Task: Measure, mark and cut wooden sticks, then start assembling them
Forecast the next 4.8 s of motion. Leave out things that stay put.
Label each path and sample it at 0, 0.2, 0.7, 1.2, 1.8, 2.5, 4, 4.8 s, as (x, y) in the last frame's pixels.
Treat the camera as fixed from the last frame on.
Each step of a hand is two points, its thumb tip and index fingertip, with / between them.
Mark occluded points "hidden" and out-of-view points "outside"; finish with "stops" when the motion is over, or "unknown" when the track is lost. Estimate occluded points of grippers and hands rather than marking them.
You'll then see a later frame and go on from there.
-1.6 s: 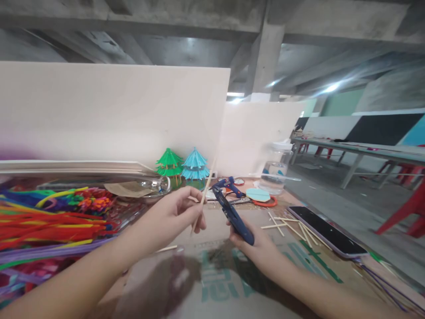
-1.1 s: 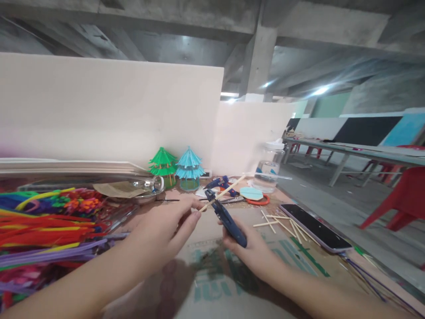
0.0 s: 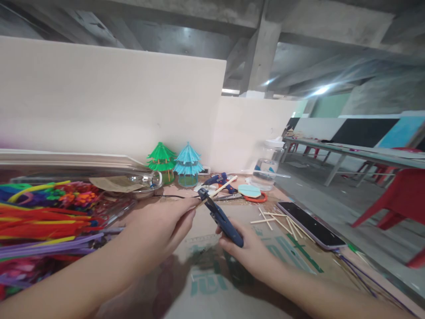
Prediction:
blue cutting pliers: (222, 218) (222, 218) (222, 218) (222, 218) (221, 219) (215, 225) (189, 271) (201, 270)
long wooden stick: (211, 196) (210, 196) (210, 196) (210, 197) (209, 197) (182, 228) hidden hidden
pile of cut wooden sticks: (282, 222) (282, 222) (282, 222) (282, 222) (282, 222) (282, 222) (282, 222) (293, 218)
left hand: (190, 209)/(201, 204) (189, 209)/(200, 203) (188, 210)/(203, 200) (189, 209)/(199, 205) (189, 209)/(201, 203) (193, 224)/(204, 196) (265, 214)/(265, 209) (287, 214)/(280, 209)
right hand: (218, 241)/(217, 237) (217, 240)/(218, 239) (217, 241)/(216, 237) (216, 241)/(217, 240) (217, 241)/(218, 241) (216, 246)/(224, 247) (212, 269)/(209, 245) (209, 267)/(205, 241)

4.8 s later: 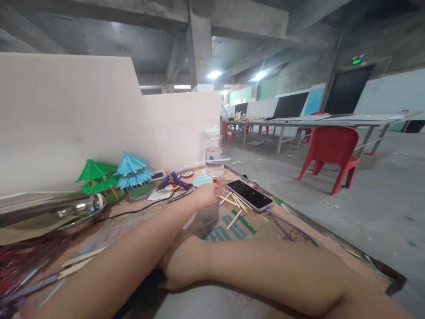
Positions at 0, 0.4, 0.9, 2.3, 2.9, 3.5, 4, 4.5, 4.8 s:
blue cutting pliers: (147, 294) (149, 296) (147, 298) (160, 247) (179, 206) (129, 207) (119, 232) (146, 211) (203, 194)
pile of cut wooden sticks: (232, 202) (238, 204) (237, 202) (229, 211) stops
small bunch of wooden sticks: (81, 261) (81, 261) (81, 261) (90, 274) (111, 255) (99, 256) (86, 256) (85, 262) (85, 262)
left hand: (229, 200)/(226, 197) (237, 209)/(235, 204) (234, 213)/(233, 206) (90, 294)/(111, 241) (102, 259)/(106, 260) (115, 268)/(121, 253) (112, 271)/(124, 270) (120, 271)/(127, 276) (123, 274)/(130, 276)
right hand: (155, 287)/(154, 259) (155, 286)/(150, 259) (155, 289)/(148, 262) (173, 247)/(167, 231) (187, 213)/(189, 202) (108, 212)/(128, 228) (100, 230)/(111, 249) (154, 235)/(150, 219) (212, 207)/(205, 196)

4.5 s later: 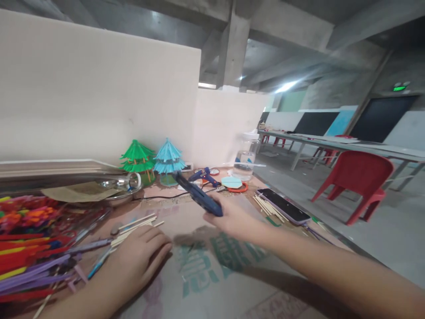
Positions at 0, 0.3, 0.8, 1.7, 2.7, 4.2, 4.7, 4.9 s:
blue cutting pliers: (199, 194) (239, 191) (234, 189) (242, 196) stops
tan sandpaper sheet: (78, 192) (78, 192) (78, 192) (78, 192) (78, 192) (197, 253) (193, 256) (192, 259)
short wooden stick: hidden hidden hidden hidden (171, 224) (156, 242) (158, 239) (153, 236)
small bunch of wooden sticks: (136, 229) (136, 229) (147, 227) (150, 221) (153, 218) (142, 229) stops
left hand: (169, 245)/(170, 251) (170, 248)/(172, 252) (146, 227)/(153, 220) (146, 224)/(146, 231) (154, 225)/(163, 225) (162, 280)/(173, 278) (149, 253)/(144, 262) (144, 250)/(138, 261)
right hand: (203, 219)/(197, 203) (248, 205)/(239, 194) (238, 200)/(240, 192) (198, 222)/(193, 227) (179, 247)/(170, 232) (206, 213)/(204, 216) (201, 216)/(197, 212) (204, 288)/(185, 257)

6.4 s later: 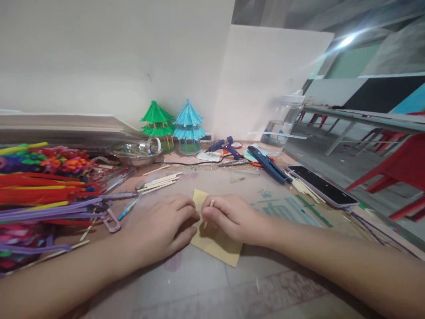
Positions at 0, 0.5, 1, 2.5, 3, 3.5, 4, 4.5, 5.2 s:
short wooden stick: (209, 213) (209, 218) (208, 220) hidden hidden (237, 173) (214, 200) (210, 200) (210, 194)
left hand: (195, 227)/(196, 226) (196, 227)/(195, 227) (197, 228)/(196, 227) (194, 227)/(194, 224) (195, 229)/(194, 225) (192, 229)/(193, 227) (191, 227)/(193, 227) (192, 227)/(192, 227) (192, 210)/(197, 212)

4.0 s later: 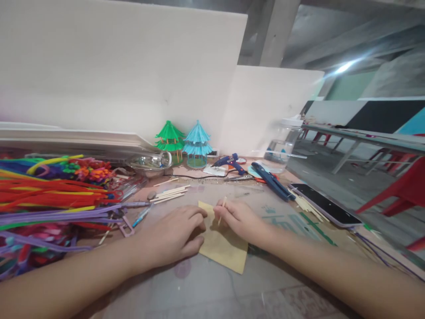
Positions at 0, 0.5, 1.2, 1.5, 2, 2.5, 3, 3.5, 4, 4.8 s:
short wooden stick: (222, 212) (219, 211) (219, 205) (218, 207) (210, 211) (224, 199) (215, 229) (218, 216) (219, 209) (224, 199)
left hand: (200, 236)/(202, 236) (201, 236)/(201, 236) (202, 220)/(207, 222) (205, 223)/(205, 225) (198, 209)/(196, 221) (205, 235)/(208, 229) (208, 237)/(207, 233) (205, 236)/(205, 232) (204, 236)/(205, 231) (204, 235)/(206, 227)
right hand: (212, 208)/(217, 224) (209, 214)/(212, 227) (217, 201)/(219, 205) (215, 204)/(219, 207) (208, 213)/(211, 218) (220, 196)/(222, 205) (210, 230)/(215, 235) (212, 221)/(216, 226) (214, 220)/(217, 225) (214, 202)/(220, 204)

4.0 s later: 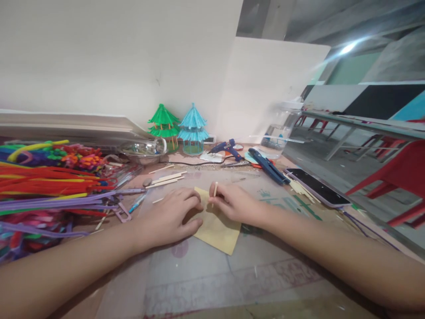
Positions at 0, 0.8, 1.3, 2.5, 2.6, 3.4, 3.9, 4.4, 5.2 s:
short wooden stick: (214, 195) (220, 184) (215, 193) (215, 196) stops
left hand: (200, 220)/(201, 216) (200, 219)/(202, 212) (203, 208)/(203, 211) (202, 211)/(204, 217) (200, 209)/(204, 217) (200, 213)/(204, 217) (203, 212)/(204, 219) stops
right hand: (209, 205)/(213, 210) (210, 188)/(216, 189) (209, 197)/(212, 198) (208, 198)/(210, 202) stops

